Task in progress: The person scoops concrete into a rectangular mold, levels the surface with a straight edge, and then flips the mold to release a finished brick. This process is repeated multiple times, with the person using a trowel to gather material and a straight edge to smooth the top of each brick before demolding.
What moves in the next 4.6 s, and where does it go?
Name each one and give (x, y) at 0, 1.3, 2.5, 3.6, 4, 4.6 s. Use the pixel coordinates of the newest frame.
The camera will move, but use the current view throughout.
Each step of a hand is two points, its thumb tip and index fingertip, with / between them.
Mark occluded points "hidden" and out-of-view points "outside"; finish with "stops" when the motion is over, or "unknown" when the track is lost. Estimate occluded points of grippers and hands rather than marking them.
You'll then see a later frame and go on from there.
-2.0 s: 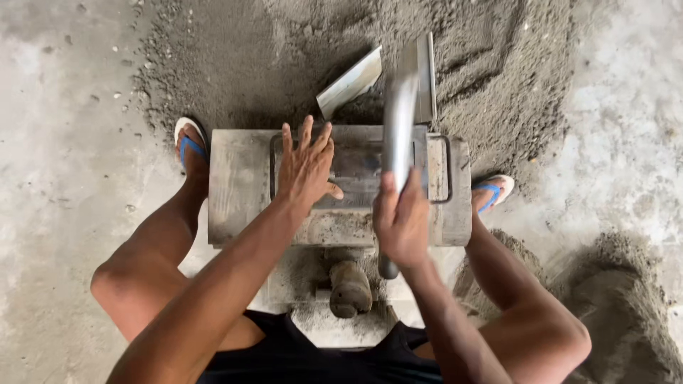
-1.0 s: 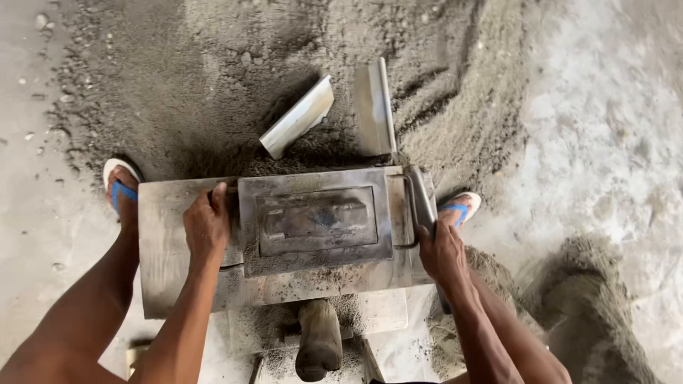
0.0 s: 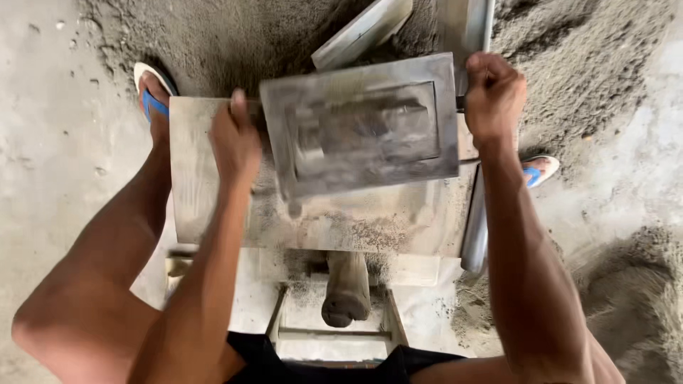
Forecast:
metal brick mold with handles: (361, 126) (359, 272) (347, 289) stops
dark metal press lid: (361, 128) (356, 340) (362, 328) (211, 194) (211, 194) hidden
left hand: (239, 101)/(247, 129) (286, 259)/(272, 262) (356, 368)/(341, 329) (263, 291)/(300, 282) (287, 294)/(307, 292) unknown
right hand: (472, 63)/(464, 71) (432, 271)/(426, 270) (413, 357)/(403, 355) (518, 329)/(485, 296) (428, 298)/(408, 298) unknown

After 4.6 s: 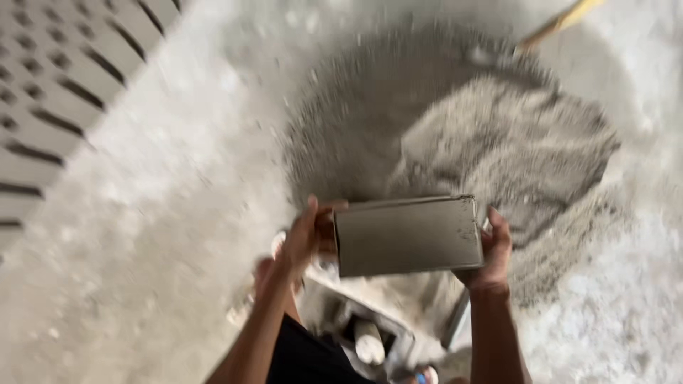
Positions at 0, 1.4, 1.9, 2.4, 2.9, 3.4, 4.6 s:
fresh concrete brick: (408, 236) outside (124, 9) outside outside outside hidden
left hand: (308, 201)/(345, 209) outside outside outside outside/(3, 62) outside outside
right hand: (490, 218)/(453, 212) outside (204, 55)/(277, 58) outside outside outside outside

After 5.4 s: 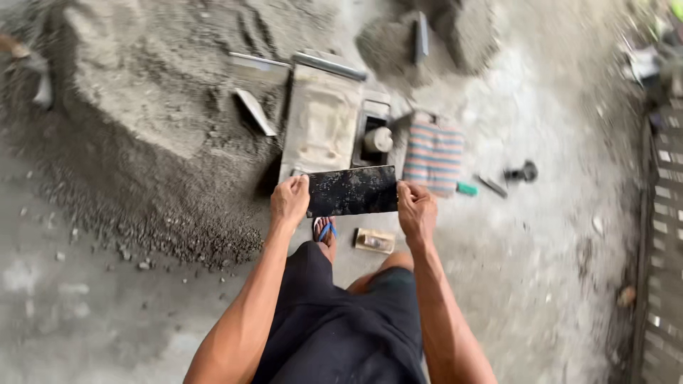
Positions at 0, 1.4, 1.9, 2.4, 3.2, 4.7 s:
black rectangular base plate: (352, 191) (306, 118) (328, 126) stops
left hand: (309, 181)/(307, 185) (308, 121)/(296, 137) (332, 130)/(321, 144) (364, 125)/(345, 124) (354, 124)/(340, 118) (363, 185)/(359, 191)
right hand: (400, 189)/(397, 189) (314, 92)/(307, 85) (338, 101)/(330, 95) (357, 120)/(346, 118) (372, 81)/(368, 102) (378, 109)/(374, 103)

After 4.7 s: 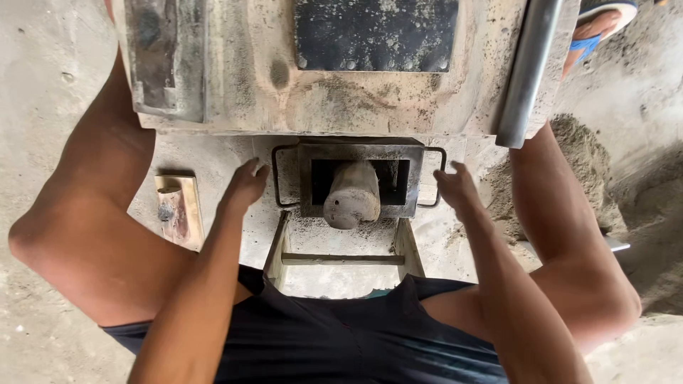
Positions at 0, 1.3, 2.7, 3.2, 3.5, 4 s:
left hand: (266, 171)/(257, 164) outside outside outside outside outside
right hand: (438, 180)/(450, 169) outside outside outside outside outside

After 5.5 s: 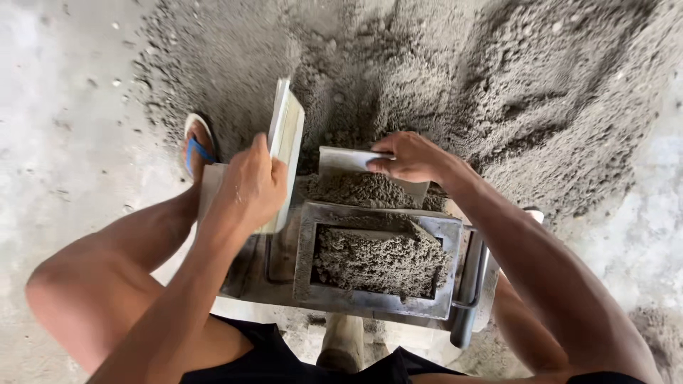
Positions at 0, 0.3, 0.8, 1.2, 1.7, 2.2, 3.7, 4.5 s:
metal brick mold with handles: (378, 261) (378, 261) (378, 261) (378, 261) (378, 261) (378, 261) (372, 255) (374, 246)
pale tapered metal scraper: (282, 151) (305, 172) (340, 213) (392, 247) (344, 207) (356, 219) (368, 116) (368, 116)
metal scraper with rolled edge: (371, 173) (357, 207) (440, 251) outside (381, 275) (418, 361) (463, 125) (463, 125)
left hand: (275, 166)/(263, 143) (305, 226)/(290, 199) (335, 290)/(323, 257) (354, 266)/(379, 251) (318, 266)/(317, 233) (326, 273)/(330, 241) (276, 217)/(276, 210) (184, 309)/(166, 301)
right hand: (375, 171)/(375, 169) (407, 221)/(384, 223) (467, 320)/(447, 272) (428, 365)/(409, 367) (444, 290)/(422, 282) (466, 361)/(443, 343) (479, 274)/(472, 268) (112, 295)/(108, 299)

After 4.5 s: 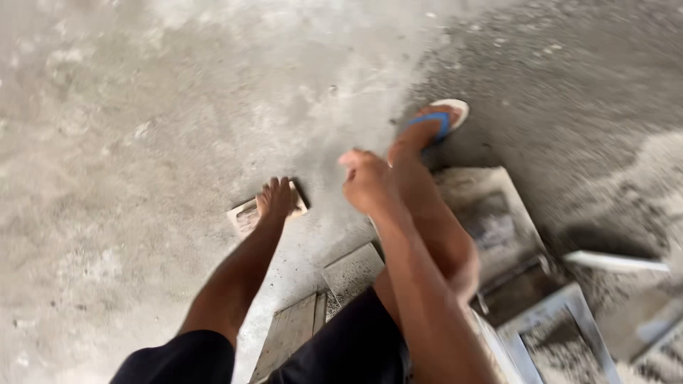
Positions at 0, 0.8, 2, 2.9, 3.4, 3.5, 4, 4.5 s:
wooden tamper block: (267, 208) (671, 315) outside (594, 372) (586, 369) (593, 372) (583, 367) (583, 372)
left hand: (296, 206)/(287, 185) outside outside (536, 359)/(592, 329) (534, 359)/(587, 329) (539, 360)/(591, 334) (533, 357)/(588, 329) (537, 360)/(594, 333)
right hand: (355, 172)/(345, 170) outside outside outside outside outside outside outside

